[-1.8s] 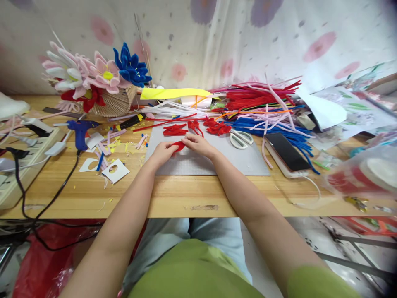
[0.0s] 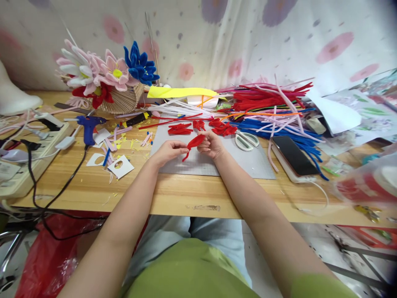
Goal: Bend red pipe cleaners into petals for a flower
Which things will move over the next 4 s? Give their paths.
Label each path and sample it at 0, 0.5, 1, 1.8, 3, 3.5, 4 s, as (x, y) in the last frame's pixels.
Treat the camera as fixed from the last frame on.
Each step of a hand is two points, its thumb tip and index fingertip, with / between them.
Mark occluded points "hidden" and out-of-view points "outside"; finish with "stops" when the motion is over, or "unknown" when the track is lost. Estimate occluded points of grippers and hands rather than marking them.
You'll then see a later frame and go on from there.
left hand: (189, 150)/(188, 149) (193, 151)/(187, 153) (192, 145)/(188, 149) (189, 146)/(187, 150) (191, 144)/(188, 147) (190, 149)/(185, 154) (190, 150)/(183, 157)
right hand: (199, 131)/(207, 138) (186, 139)/(190, 139) (184, 137)/(188, 138) (193, 126)/(196, 137) (194, 124)/(189, 135) (185, 135)/(191, 144) (183, 137)/(191, 144)

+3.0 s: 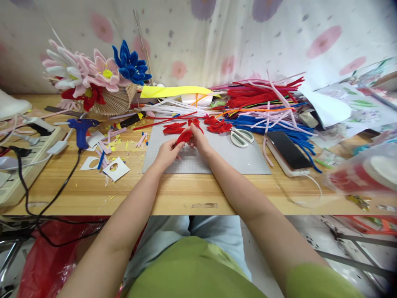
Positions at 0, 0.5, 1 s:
left hand: (186, 143)/(184, 146) (185, 148)/(181, 154) (186, 149)/(179, 156)
right hand: (188, 123)/(185, 134) (180, 135)/(186, 143) (178, 136)/(187, 143)

